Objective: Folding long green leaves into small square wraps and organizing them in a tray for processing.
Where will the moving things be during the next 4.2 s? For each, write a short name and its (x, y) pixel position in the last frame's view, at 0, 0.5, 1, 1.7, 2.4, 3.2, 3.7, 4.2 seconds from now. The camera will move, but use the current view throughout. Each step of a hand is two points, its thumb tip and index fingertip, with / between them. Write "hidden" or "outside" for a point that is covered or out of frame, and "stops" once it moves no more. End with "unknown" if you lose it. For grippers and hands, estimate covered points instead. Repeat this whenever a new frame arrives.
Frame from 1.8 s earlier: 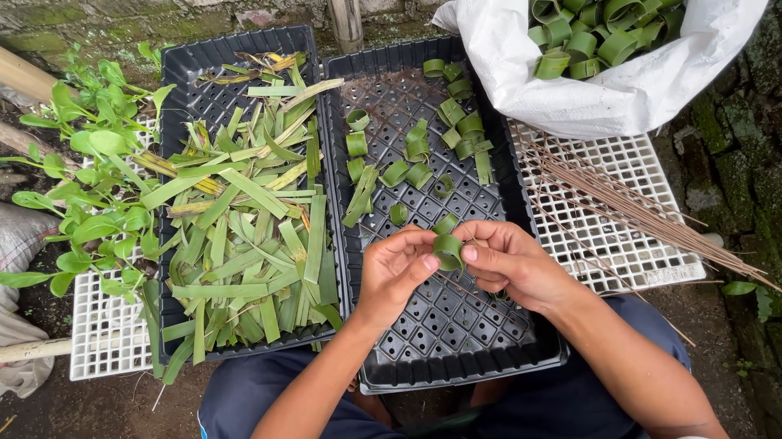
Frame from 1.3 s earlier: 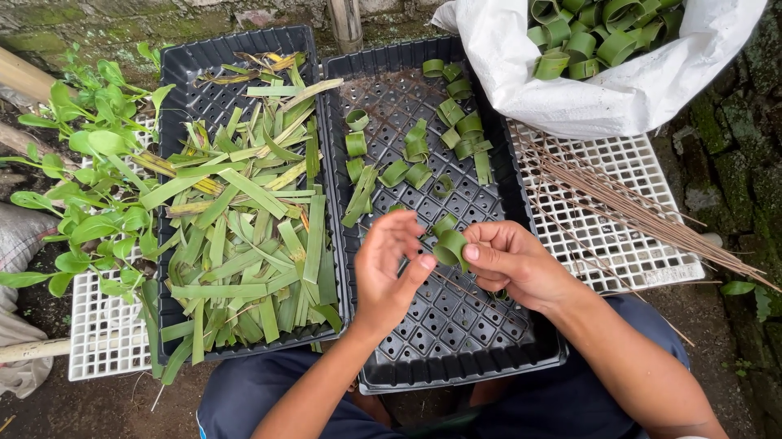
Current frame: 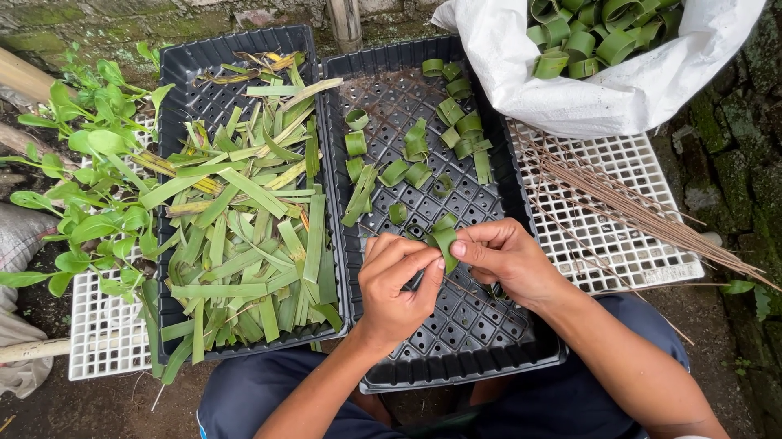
rolled green leaf wrap: (445, 245) (436, 237) (436, 236) (440, 238) (441, 235) (437, 237) (429, 236) (433, 243)
thin brown stick: (611, 289) (604, 289) (598, 287) (594, 285) (594, 285) (591, 286) (582, 280) (582, 277)
left hand: (439, 252)/(446, 257) (433, 246)/(438, 252) (439, 249)/(439, 249) (432, 247)/(436, 244) (436, 249)/(440, 250) (443, 252)/(443, 237) stops
right hand: (455, 247)/(443, 240) (452, 248)/(446, 245) (451, 252)/(444, 247) (457, 249)/(451, 248) (455, 247)/(449, 247) (453, 248)/(449, 249) (459, 249)/(453, 249) (462, 255)/(461, 260)

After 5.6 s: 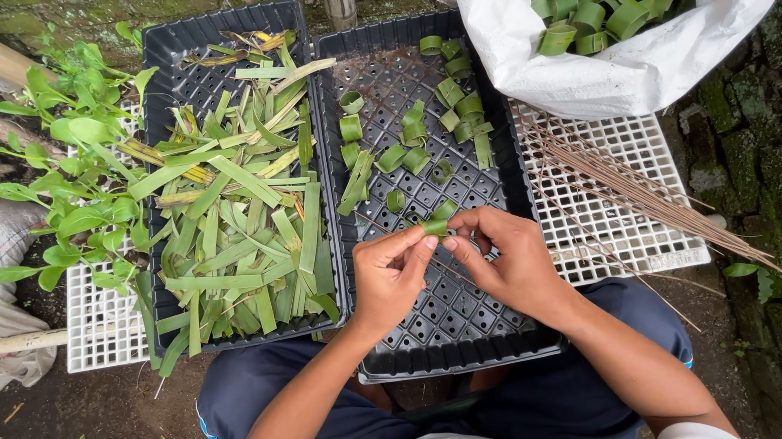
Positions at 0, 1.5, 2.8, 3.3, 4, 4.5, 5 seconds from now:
rolled green leaf wrap: (435, 228) (442, 244) (437, 240) (435, 238) (438, 247) (435, 246) (431, 241)
thin brown stick: (593, 271) (588, 270) (578, 265) (574, 265) (573, 270) (578, 247) (575, 242)
left hand: (428, 237)/(436, 225) (433, 249)/(441, 254) (430, 243)/(439, 245) (430, 240)/(439, 240) (432, 249)/(441, 249) (428, 247)/(435, 249) (421, 242)/(431, 241)
right hand: (450, 237)/(451, 230) (452, 248)/(454, 259) (445, 242)/(445, 251) (444, 238)/(445, 248) (457, 248)/(449, 257) (451, 243)/(447, 257) (451, 248)/(447, 247)

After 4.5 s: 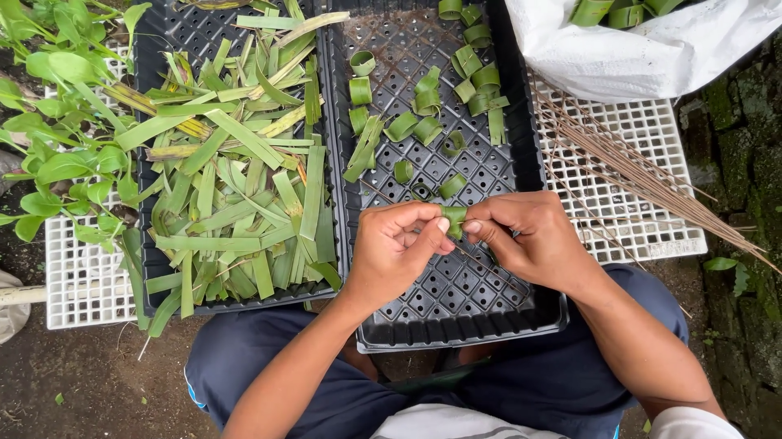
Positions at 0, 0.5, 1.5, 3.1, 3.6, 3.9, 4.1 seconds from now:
rolled green leaf wrap: (453, 221) (448, 216) (442, 207) (388, 191) stops
thin brown stick: (605, 228) (602, 223) (603, 223) (599, 271) (620, 288) (605, 257) (615, 243)
right hand: (468, 218)/(462, 233) (466, 224)/(463, 222) (460, 212)/(462, 216) (475, 192)/(471, 198) (435, 169)/(416, 165) (451, 170)/(432, 163) (498, 174)/(480, 169)

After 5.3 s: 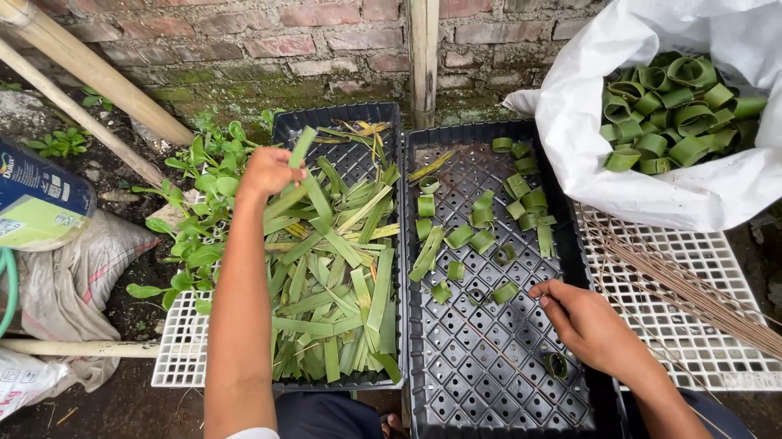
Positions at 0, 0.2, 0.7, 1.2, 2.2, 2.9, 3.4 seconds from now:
thin brown stick: (660, 350) (662, 352) (654, 352) (689, 398) outside outside outside
flat green leaf strip: (301, 151) (315, 165) (303, 138) (362, 177) (559, 304) (520, 338) (380, 262)
left hand: (303, 174)/(302, 166) (313, 185)/(303, 181) (301, 156)/(314, 155) (316, 186)/(302, 182) (524, 352)/(557, 294) (506, 308)/(501, 296) (373, 238)/(365, 231)
right hand: (546, 304)/(533, 301) (546, 306)/(532, 302) (546, 309)/(532, 304) (554, 311)/(539, 306) (555, 323)/(548, 310) (524, 363)/(529, 371) (524, 345)/(516, 340)

